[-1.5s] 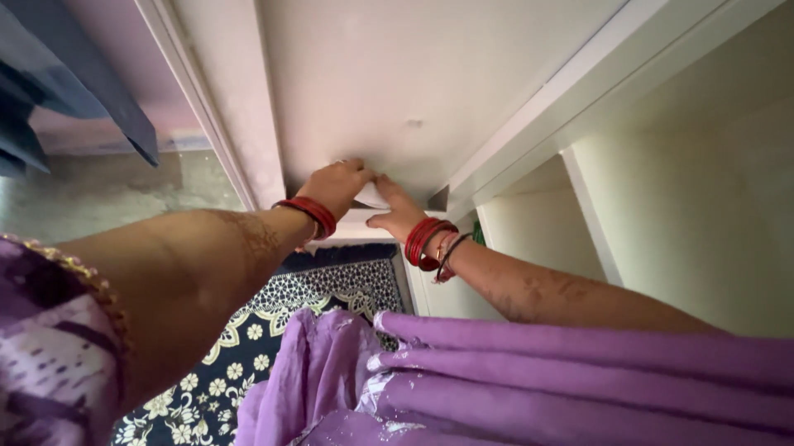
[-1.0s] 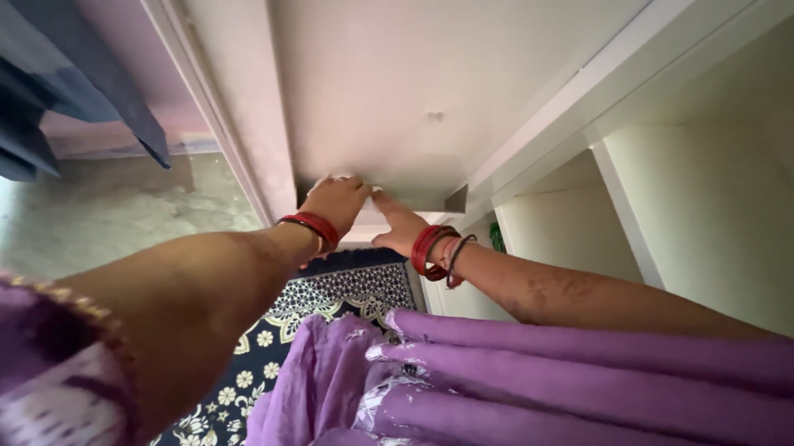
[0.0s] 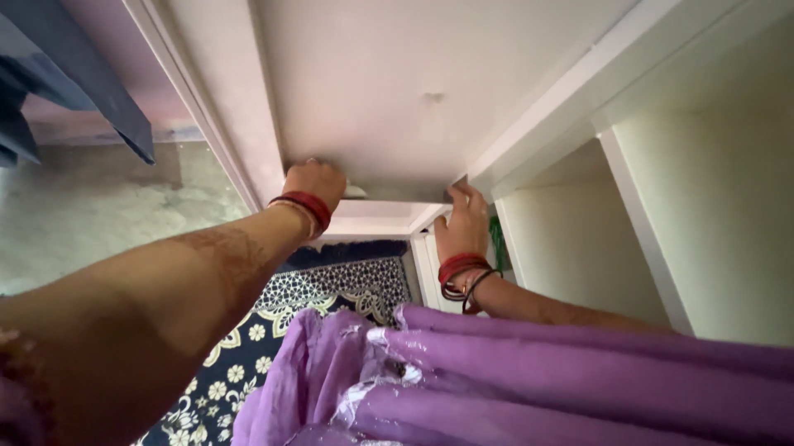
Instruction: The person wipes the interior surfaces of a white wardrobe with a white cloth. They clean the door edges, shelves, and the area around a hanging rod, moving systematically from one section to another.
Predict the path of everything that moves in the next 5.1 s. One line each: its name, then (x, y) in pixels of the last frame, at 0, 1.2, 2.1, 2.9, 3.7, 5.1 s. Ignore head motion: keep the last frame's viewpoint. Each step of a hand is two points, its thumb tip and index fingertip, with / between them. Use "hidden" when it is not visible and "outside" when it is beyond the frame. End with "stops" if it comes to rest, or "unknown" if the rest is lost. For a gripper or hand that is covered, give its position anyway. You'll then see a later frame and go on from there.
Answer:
white cloth: (351, 191) (349, 202) (414, 204) (423, 202) (404, 199) hidden
left hand: (328, 188)/(326, 188) (338, 197)/(328, 195) (399, 201)/(398, 195) (401, 220)/(403, 213) (387, 194)/(401, 185) (402, 210)/(404, 201)
right hand: (443, 218)/(449, 190) (450, 210)/(445, 210) (436, 213)/(420, 220) (441, 213)/(435, 215) stops

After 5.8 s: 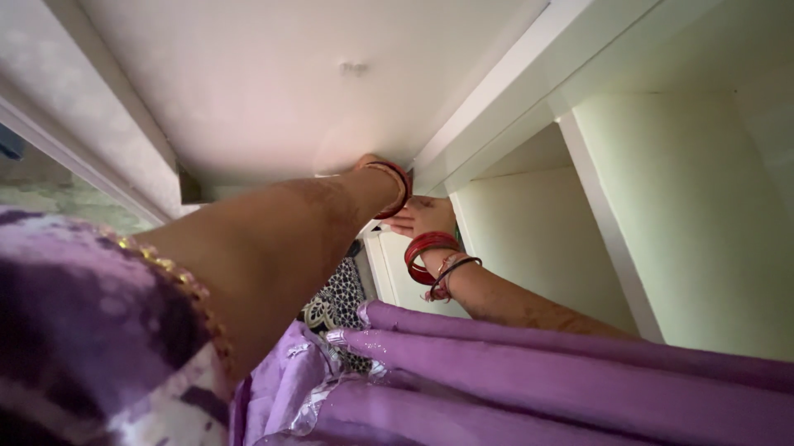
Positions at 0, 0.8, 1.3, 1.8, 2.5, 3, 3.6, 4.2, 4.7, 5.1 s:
white cloth: (335, 176) (261, 192) (224, 205) hidden hidden (253, 282) (172, 305) (111, 371) outside hidden
left hand: (376, 206)/(382, 197) (308, 216)/(312, 212) (271, 233)/(280, 228) (287, 229)/(290, 223) (266, 249)/(265, 239) (227, 263)/(238, 242) (105, 267)/(129, 282) outside/(16, 338) unknown
right hand: (407, 197)/(399, 203) (428, 211)/(421, 213) (418, 214)/(409, 226) (366, 231)/(335, 236) (338, 230)/(311, 243) (336, 249)/(316, 268) (218, 297)/(218, 293) (179, 340)/(192, 320) outside/(136, 424) unknown

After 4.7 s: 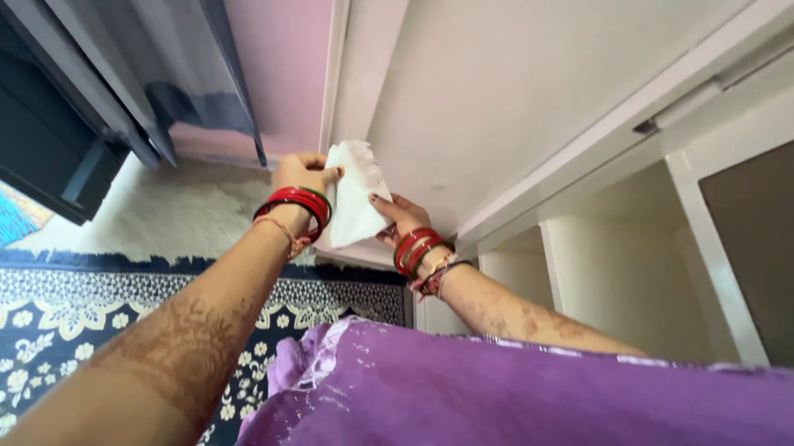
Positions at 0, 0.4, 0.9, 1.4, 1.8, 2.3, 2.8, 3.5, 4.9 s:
white cloth: (356, 193) (369, 189) (386, 157) (392, 72) outside outside outside hidden hidden
left hand: (340, 171)/(334, 170) (341, 158)/(340, 154) (334, 107)/(332, 102) outside outside outside unknown
right hand: (375, 199)/(373, 195) (390, 195)/(388, 193) (408, 163)/(408, 167) (416, 82)/(420, 84) outside outside outside unknown

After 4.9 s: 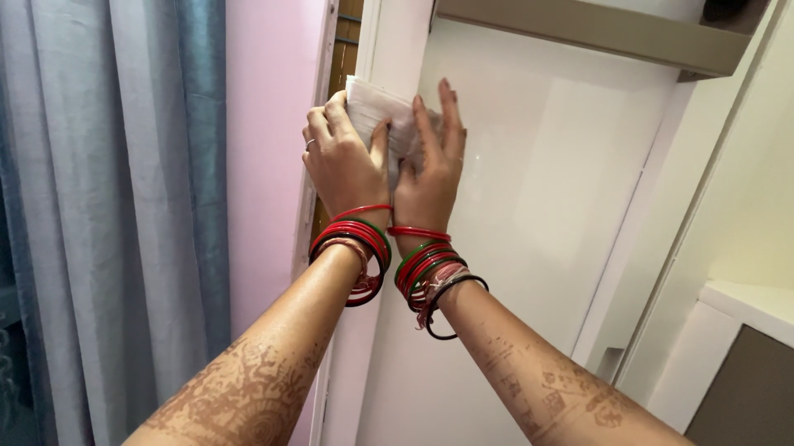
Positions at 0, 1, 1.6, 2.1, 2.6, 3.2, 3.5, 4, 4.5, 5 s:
white cloth: (387, 126) (381, 163) (369, 245) (357, 282) (349, 309) (359, 345) (353, 364) (345, 391) (355, 404) (345, 437)
left hand: (385, 121)/(340, 93) (368, 163)/(345, 152) (353, 248)/(338, 238) (344, 282)/(330, 275) (339, 308)/(329, 304) (345, 349)/(338, 346) (338, 369)/(333, 367) (333, 394)/(325, 395) (343, 409)/(329, 410) (334, 441)/(322, 445)
right hand: (411, 152)/(414, 90) (381, 202)/(402, 152) (353, 290)/(392, 232) (358, 327)/(379, 271) (353, 353)/(367, 297) (353, 393)/(376, 337) (350, 410)/(368, 355) (343, 436)/(361, 381) outside/(368, 397) outside/(358, 426)

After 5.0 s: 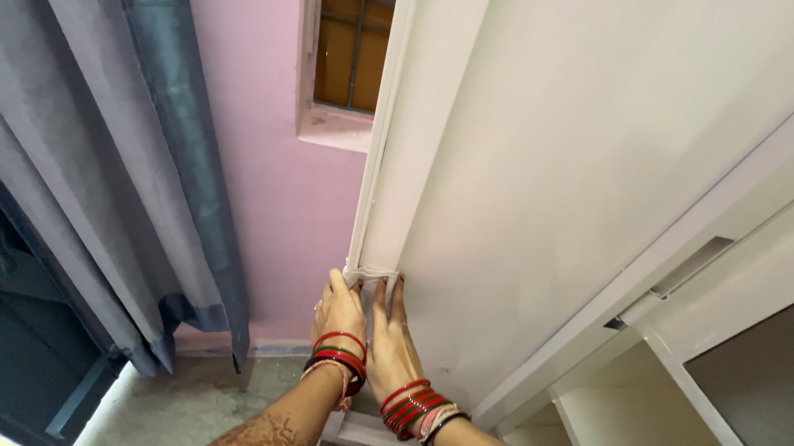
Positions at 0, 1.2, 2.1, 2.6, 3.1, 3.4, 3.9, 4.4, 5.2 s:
white cloth: (368, 282) (397, 309) (389, 342) (387, 355) (366, 345) (376, 362) (394, 418) (410, 416) (498, 406)
left hand: (355, 284)/(342, 286) (387, 306)/(374, 307) (356, 321)/(370, 337) (367, 342)/(365, 348) (345, 338)/(352, 351) (356, 351)/(356, 363) (381, 412)/(374, 415) (401, 402)/(375, 384) (480, 399)/(448, 371)
right hand: (362, 329)/(385, 275) (393, 351)/(413, 301) (392, 363)/(403, 333) (392, 374)/(400, 348) (378, 372)/(379, 352) (385, 375)/(401, 347) (404, 407)/(418, 398) (424, 401)/(426, 388) (506, 392)/(494, 362)

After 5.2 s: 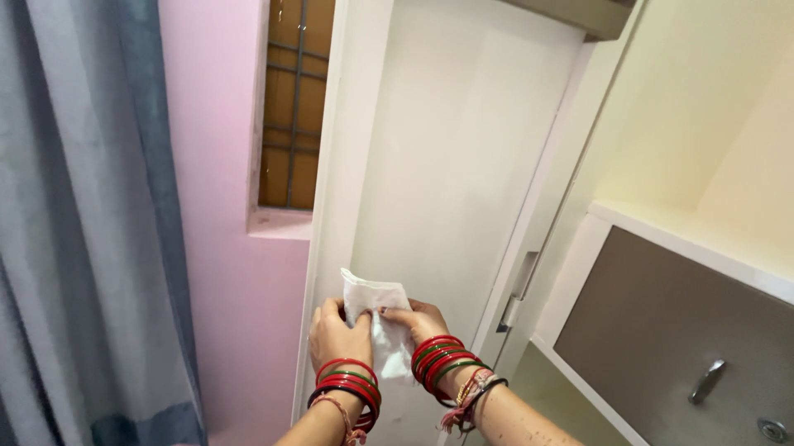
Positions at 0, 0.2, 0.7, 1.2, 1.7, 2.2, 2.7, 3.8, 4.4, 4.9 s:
white cloth: (382, 320) (392, 300) (413, 237) (427, 177) (454, 105) (461, 18) outside outside outside outside
left hand: (366, 310)/(347, 305) (377, 292)/(357, 286) (398, 228)/(383, 221) (413, 170)/(393, 158) (443, 119)/(427, 80) (447, 54)/outside outside outside outside outside
right hand: (384, 309)/(378, 304) (393, 295)/(389, 288) (419, 234)/(413, 228) (435, 174)/(429, 168) (460, 104)/(453, 92) (477, 27)/(471, 6) outside outside outside outside

